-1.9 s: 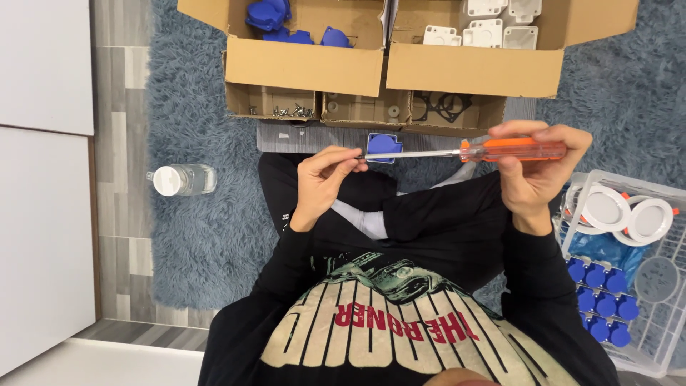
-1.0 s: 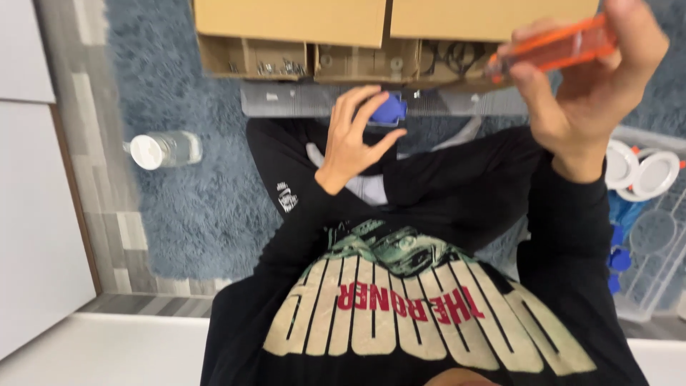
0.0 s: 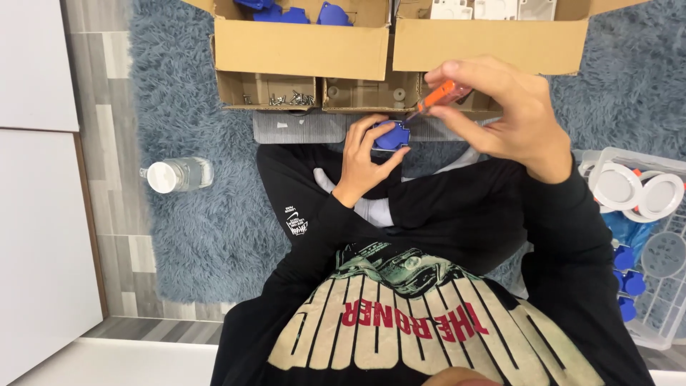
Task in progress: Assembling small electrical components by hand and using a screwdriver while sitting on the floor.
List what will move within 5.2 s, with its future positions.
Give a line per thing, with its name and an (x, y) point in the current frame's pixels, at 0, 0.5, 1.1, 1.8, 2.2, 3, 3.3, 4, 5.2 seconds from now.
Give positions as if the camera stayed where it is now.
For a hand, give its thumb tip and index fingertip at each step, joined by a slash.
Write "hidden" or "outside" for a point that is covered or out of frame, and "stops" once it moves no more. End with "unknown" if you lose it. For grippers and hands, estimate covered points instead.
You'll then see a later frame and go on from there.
orange-handled screwdriver: (437, 98) (442, 105) (438, 105) (434, 112) (441, 110) (440, 115) (441, 110) (439, 120) (433, 123)
right hand: (433, 110)/(446, 67) (407, 109)/(436, 64) (412, 112)/(431, 70) (435, 126)/(422, 85) (396, 111)/(426, 74) (404, 115)/(433, 89) (447, 129)/(426, 66) (394, 120)/(421, 81) (439, 133)/(409, 91)

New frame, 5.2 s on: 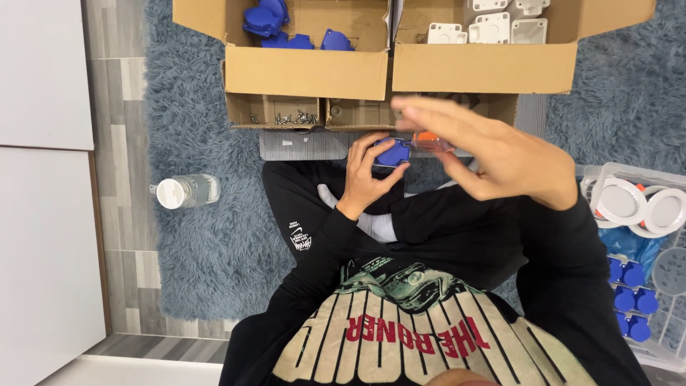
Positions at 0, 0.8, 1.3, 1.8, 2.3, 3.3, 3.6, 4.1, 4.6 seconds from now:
orange-handled screwdriver: (430, 139) (429, 135) (426, 140) (426, 141) (431, 138) (456, 128) (386, 121) (348, 125) (397, 115)
left hand: (408, 163)/(394, 140) (425, 309)/(434, 304) (411, 348)/(431, 352) (407, 328)/(423, 329) (407, 170)/(392, 148) (407, 166)/(394, 148) (412, 164)/(401, 144) (417, 168)/(400, 154) (382, 160)/(362, 142)
right hand: (436, 149)/(406, 110) (406, 132)/(420, 96) (425, 145)/(415, 105) (418, 145)/(415, 110) (413, 138)/(426, 105) (444, 130)/(498, 103) (388, 130)/(412, 112) (346, 133)/(354, 115) (397, 123)/(426, 108)

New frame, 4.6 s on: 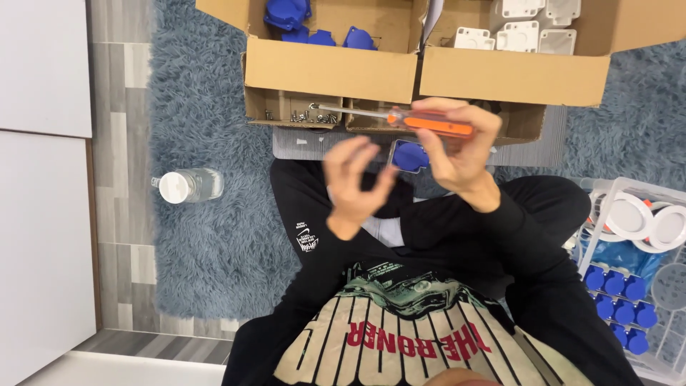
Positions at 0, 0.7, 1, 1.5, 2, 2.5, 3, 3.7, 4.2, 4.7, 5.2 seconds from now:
orange-handled screwdriver: (418, 121) (446, 131) (460, 129) (473, 136) (484, 137) (540, 141) (508, 166) (469, 176) (470, 177) (466, 182) (461, 180)
small metal screw: (313, 107) (323, 116) (325, 115) (327, 126) (342, 132) (404, 162) (423, 170) hidden hidden hidden hidden
left hand: (395, 164)/(376, 145) (318, 113)/(322, 105) (320, 109)/(320, 111) (322, 123)/(315, 123) (338, 137)/(328, 131) (403, 180)/(396, 150) (416, 176)/(416, 148) (418, 173)/(415, 147) stops
right hand: (417, 128)/(449, 116) (460, 137)/(496, 129) (474, 134)/(512, 126) (491, 139)/(530, 130) (500, 144)/(542, 130) (547, 145)/(643, 111) (507, 175)/(566, 150) (481, 186)/(494, 160) (448, 178)/(476, 151) (457, 184)/(464, 167) (456, 192)/(456, 159)

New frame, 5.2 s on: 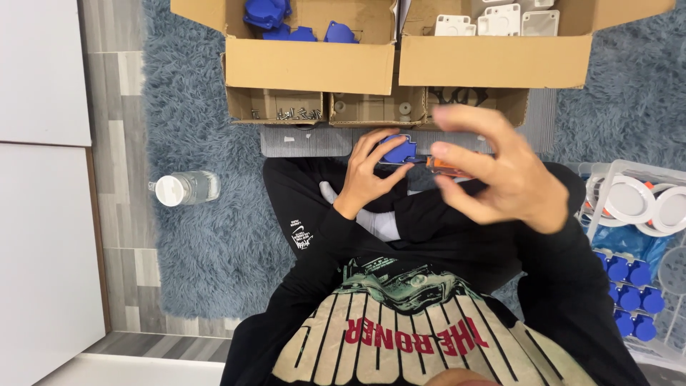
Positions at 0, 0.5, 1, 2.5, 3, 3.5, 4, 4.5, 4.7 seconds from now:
right hand: (440, 178)/(434, 143) (426, 168)/(445, 141) (464, 187)/(445, 136) (412, 160)/(437, 136) (457, 188)/(431, 151) (412, 164)/(443, 143) (447, 187)/(433, 160) (411, 162)/(438, 130) (432, 171)/(426, 137)

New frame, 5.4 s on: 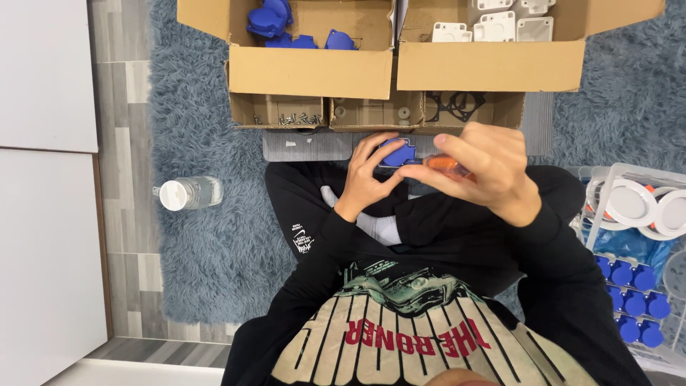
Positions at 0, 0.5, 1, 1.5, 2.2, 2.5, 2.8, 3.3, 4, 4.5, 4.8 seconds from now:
orange-handled screwdriver: (443, 164) (440, 177) (437, 171) (449, 177) (471, 165) (423, 135) (362, 114) (356, 117) (394, 107) (406, 104) (410, 103)
small metal screw: hidden hidden hidden hidden hidden hidden hidden (280, 119) (290, 103) (296, 100) (295, 99)
left hand: (407, 170)/(404, 143) (406, 169)/(404, 143) (411, 167)/(406, 142) (407, 168)/(403, 142) (405, 169)/(401, 143) (410, 168)/(405, 143) (410, 169)/(405, 147) (418, 169)/(413, 153) (315, 122)/(295, 103) (296, 100)/(298, 89) (293, 99)/(298, 93)
right hand: (406, 165)/(436, 138) (448, 191)/(429, 159) (415, 172)/(435, 148) (472, 193)/(435, 154) (460, 164)/(497, 132) (431, 139)/(465, 116) (363, 123)/(371, 104) (359, 125)/(373, 107) (407, 111)/(429, 100) (422, 107)/(443, 93) (426, 104)/(448, 90)

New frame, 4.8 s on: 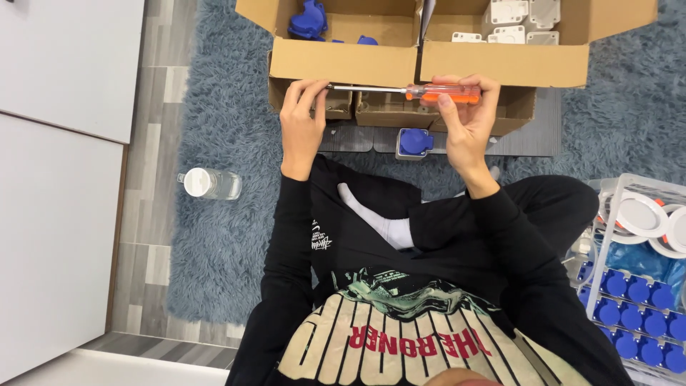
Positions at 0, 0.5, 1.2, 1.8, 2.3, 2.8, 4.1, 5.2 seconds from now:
orange-handled screwdriver: (429, 93) (435, 94) (462, 157) (462, 176) (448, 187) (405, 176) (393, 131) (403, 130)
small metal screw: (328, 86) (326, 85) (359, 147) (364, 165) hidden hidden hidden hidden
left hand: (325, 90)/(330, 84) (319, 93)/(319, 85) (348, 149)/(352, 141) (356, 164)/(361, 159) (407, 201)/(397, 170) (413, 186)/(410, 157) (403, 141)/(391, 114) (400, 129)/(414, 109)
right hand: (443, 94)/(463, 82) (450, 97)/(471, 82) (481, 159)/(499, 150) (474, 178)/(495, 170) (454, 184)/(477, 162) (424, 178)/(439, 149) (406, 165)/(418, 139) (405, 165)/(415, 140)

